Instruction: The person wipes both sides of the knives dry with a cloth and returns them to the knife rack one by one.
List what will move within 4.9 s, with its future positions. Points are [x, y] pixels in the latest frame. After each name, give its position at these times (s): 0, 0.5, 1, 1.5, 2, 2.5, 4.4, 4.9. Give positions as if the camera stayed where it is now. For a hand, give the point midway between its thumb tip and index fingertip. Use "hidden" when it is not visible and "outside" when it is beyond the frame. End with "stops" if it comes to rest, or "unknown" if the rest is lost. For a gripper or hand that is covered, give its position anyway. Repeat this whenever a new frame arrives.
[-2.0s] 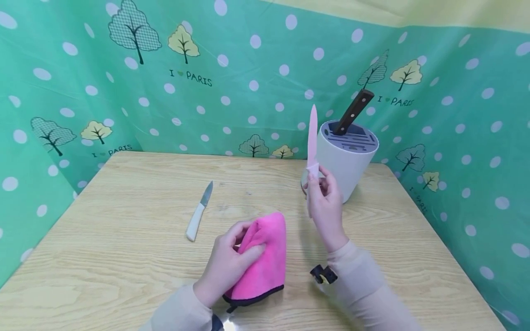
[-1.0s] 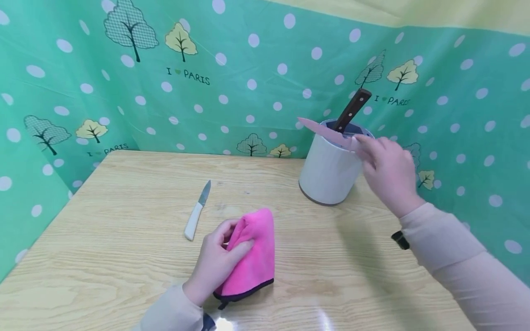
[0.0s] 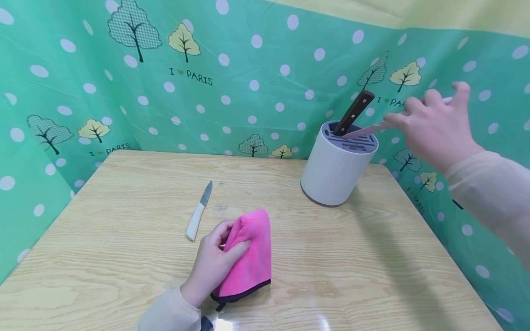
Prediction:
pink knife: [385, 126] [371, 124] [351, 131] [342, 132] [341, 133] [350, 130] stops
pink cloth with black trim: [249, 256] [248, 255] [242, 251] [230, 245] [219, 234] [211, 228] [203, 224] [203, 225]
left hand: [245, 236] [243, 235] [237, 233] [225, 225] [213, 214] [203, 204] [188, 200] [188, 201]
right hand: [403, 119] [392, 117] [364, 122] [352, 129] [343, 124] [297, 145] unknown

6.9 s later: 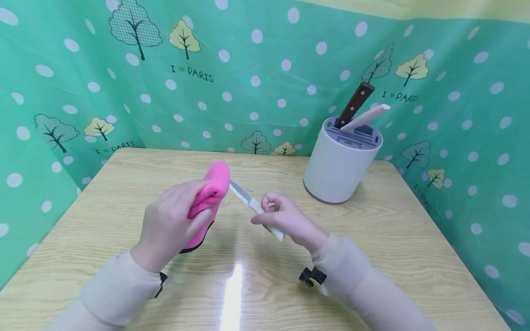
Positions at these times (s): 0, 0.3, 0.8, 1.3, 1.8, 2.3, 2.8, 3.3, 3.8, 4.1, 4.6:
white-handled paring knife: [256, 207] [257, 217] [263, 225] [265, 231] [265, 233] [263, 229] [264, 229] [262, 226] [259, 223] stops
pink cloth with black trim: [209, 200] [222, 191] [222, 192] [229, 198] [227, 198] [217, 193] [207, 191] [206, 192] [213, 197] [217, 198] [217, 198]
left hand: [203, 195] [217, 195] [238, 206] [241, 212] [243, 214] [233, 206] [223, 199] [221, 202] [229, 209] stops
right hand: [256, 219] [260, 230] [261, 235] [265, 242] [268, 247] [272, 250] [270, 248] [261, 235] [256, 232] stops

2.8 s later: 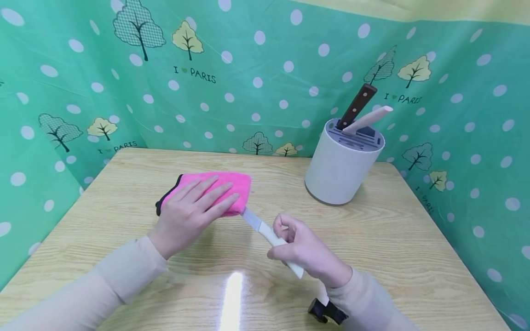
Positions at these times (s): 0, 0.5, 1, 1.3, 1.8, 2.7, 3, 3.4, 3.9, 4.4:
white-handled paring knife: [266, 230] [264, 227] [261, 224] [261, 223] [260, 222] [273, 223] [275, 223] [272, 224] [270, 224] [268, 222]
pink cloth with black trim: [209, 191] [208, 192] [215, 197] [219, 198] [219, 198] [203, 194] stops
left hand: [225, 200] [223, 202] [231, 209] [235, 211] [233, 210] [218, 203] [217, 204] [220, 206] [217, 202] [221, 204]
right hand: [271, 249] [263, 236] [258, 233] [257, 231] [258, 231] [274, 232] [277, 233] [274, 233] [271, 234] [268, 232]

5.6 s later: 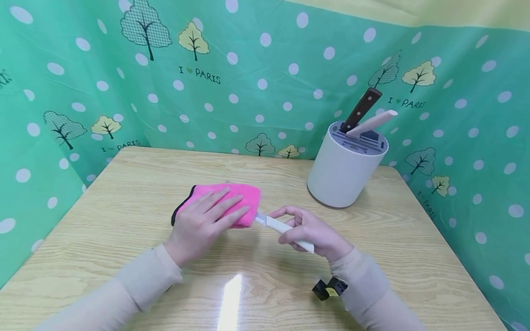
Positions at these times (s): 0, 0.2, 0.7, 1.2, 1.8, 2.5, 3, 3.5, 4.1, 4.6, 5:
white-handled paring knife: [271, 222] [273, 222] [279, 217] [282, 200] [273, 191] [259, 190] [261, 195] [261, 203] [261, 208] [260, 205] [259, 202]
pink cloth with black trim: [220, 202] [216, 201] [221, 191] [214, 191] [228, 195] [247, 206] [245, 209] [236, 205] [223, 201] [227, 203] [235, 208]
left hand: [236, 212] [232, 208] [214, 194] [204, 182] [219, 180] [235, 183] [233, 184] [222, 181] [208, 177] [213, 182] [221, 185]
right hand: [272, 232] [274, 232] [279, 227] [281, 202] [272, 191] [257, 193] [258, 198] [259, 207] [258, 211] [257, 208] [256, 205]

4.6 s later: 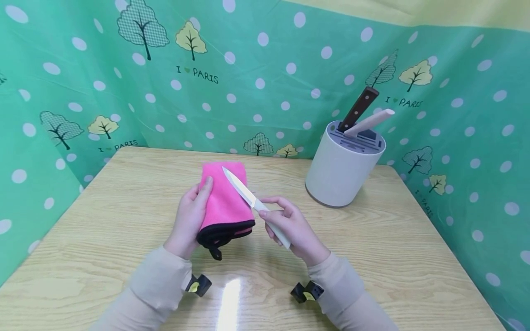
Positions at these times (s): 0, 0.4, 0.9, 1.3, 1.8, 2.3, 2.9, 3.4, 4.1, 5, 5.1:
white-handled paring knife: [258, 204] [257, 201] [259, 198] [258, 199] [261, 206] [267, 208] [275, 202] [273, 197] [264, 196] [261, 202] [262, 201]
pink cloth with black trim: [225, 202] [233, 208] [243, 217] [243, 219] [234, 215] [229, 208] [225, 204] [235, 208] [245, 211] [246, 217] [246, 218]
left hand: [211, 181] [219, 185] [230, 193] [230, 194] [221, 190] [214, 186] [211, 182] [223, 187] [236, 192] [247, 203] [248, 204]
right hand: [255, 208] [254, 204] [255, 201] [256, 203] [258, 209] [264, 214] [270, 206] [270, 199] [260, 197] stops

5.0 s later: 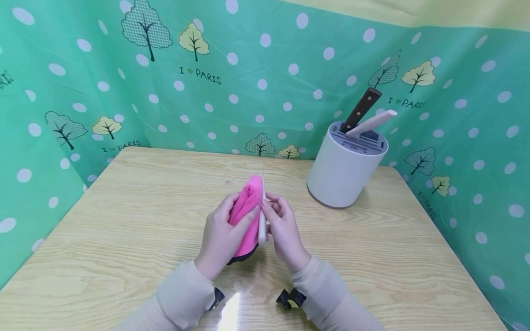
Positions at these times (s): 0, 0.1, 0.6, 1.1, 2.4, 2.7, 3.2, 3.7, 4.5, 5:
white-handled paring knife: [263, 202] [264, 201] [270, 194] [271, 188] [271, 204] [269, 211] [268, 214] [268, 184] [277, 190] [279, 191]
pink cloth with black trim: [248, 217] [247, 218] [251, 223] [258, 228] [255, 226] [252, 223] [250, 223] [258, 228] [266, 239] [266, 241]
left hand: [249, 203] [250, 205] [254, 213] [259, 227] [256, 221] [253, 216] [252, 218] [261, 226] [270, 239] [266, 237]
right hand: [260, 199] [260, 198] [267, 193] [269, 189] [266, 198] [264, 201] [263, 201] [270, 196] [275, 188] [279, 186]

